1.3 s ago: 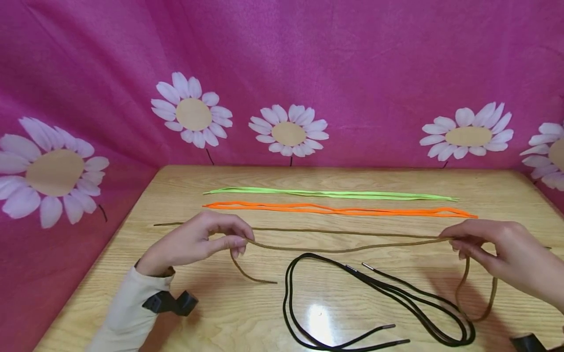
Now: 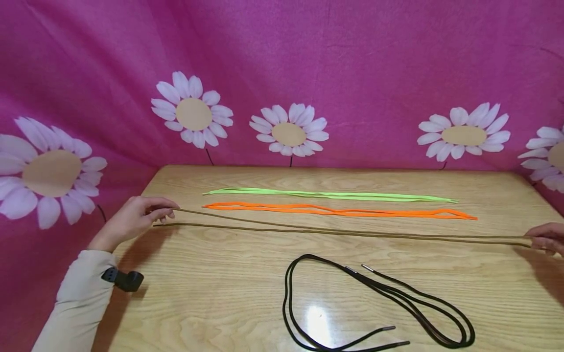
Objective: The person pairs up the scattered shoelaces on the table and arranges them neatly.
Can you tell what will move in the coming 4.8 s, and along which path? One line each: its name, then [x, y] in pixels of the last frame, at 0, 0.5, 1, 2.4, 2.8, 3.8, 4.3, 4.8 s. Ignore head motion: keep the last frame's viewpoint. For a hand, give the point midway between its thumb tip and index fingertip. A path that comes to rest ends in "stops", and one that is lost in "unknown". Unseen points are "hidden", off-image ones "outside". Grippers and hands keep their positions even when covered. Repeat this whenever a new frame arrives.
black shoelace: [388, 288] [388, 288] [388, 288] [388, 288] [388, 288] [374, 285] [378, 296] [361, 282]
black shoelace: [399, 301] [399, 301] [399, 301] [399, 301] [399, 301] [384, 290] [395, 302] [387, 313]
left hand: [183, 209] [179, 209] [185, 217] [220, 213] [280, 238] [294, 260] [277, 268] [262, 266]

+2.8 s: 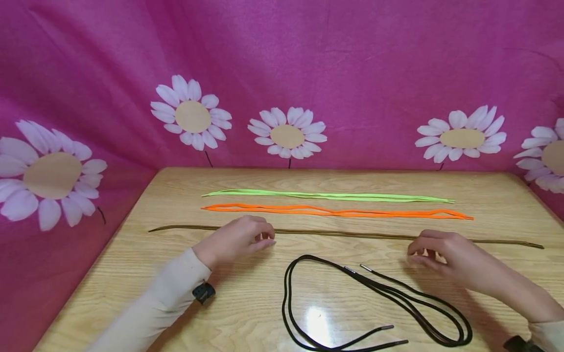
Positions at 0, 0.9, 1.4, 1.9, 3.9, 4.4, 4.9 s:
black shoelace: [385, 288] [371, 289] [374, 300] [358, 286] [354, 252] stops
black shoelace: [397, 302] [381, 294] [392, 306] [384, 317] stops
left hand: [278, 240] [291, 262] [275, 271] [259, 269] [190, 231] [179, 234] [171, 236]
right hand: [407, 255] [383, 293] [397, 304] [413, 292] unknown

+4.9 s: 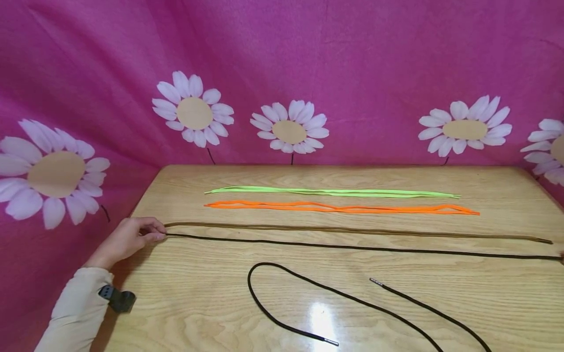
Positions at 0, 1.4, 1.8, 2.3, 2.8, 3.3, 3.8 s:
black shoelace: [389, 313] [389, 313] [389, 313] [390, 310] [389, 310] [380, 306] hidden
left hand: [174, 233] [210, 230] [315, 315] [329, 327] [317, 306] [234, 246] unknown
right hand: [529, 154] [479, 236] [380, 275] [375, 276] [385, 268] [445, 236] unknown

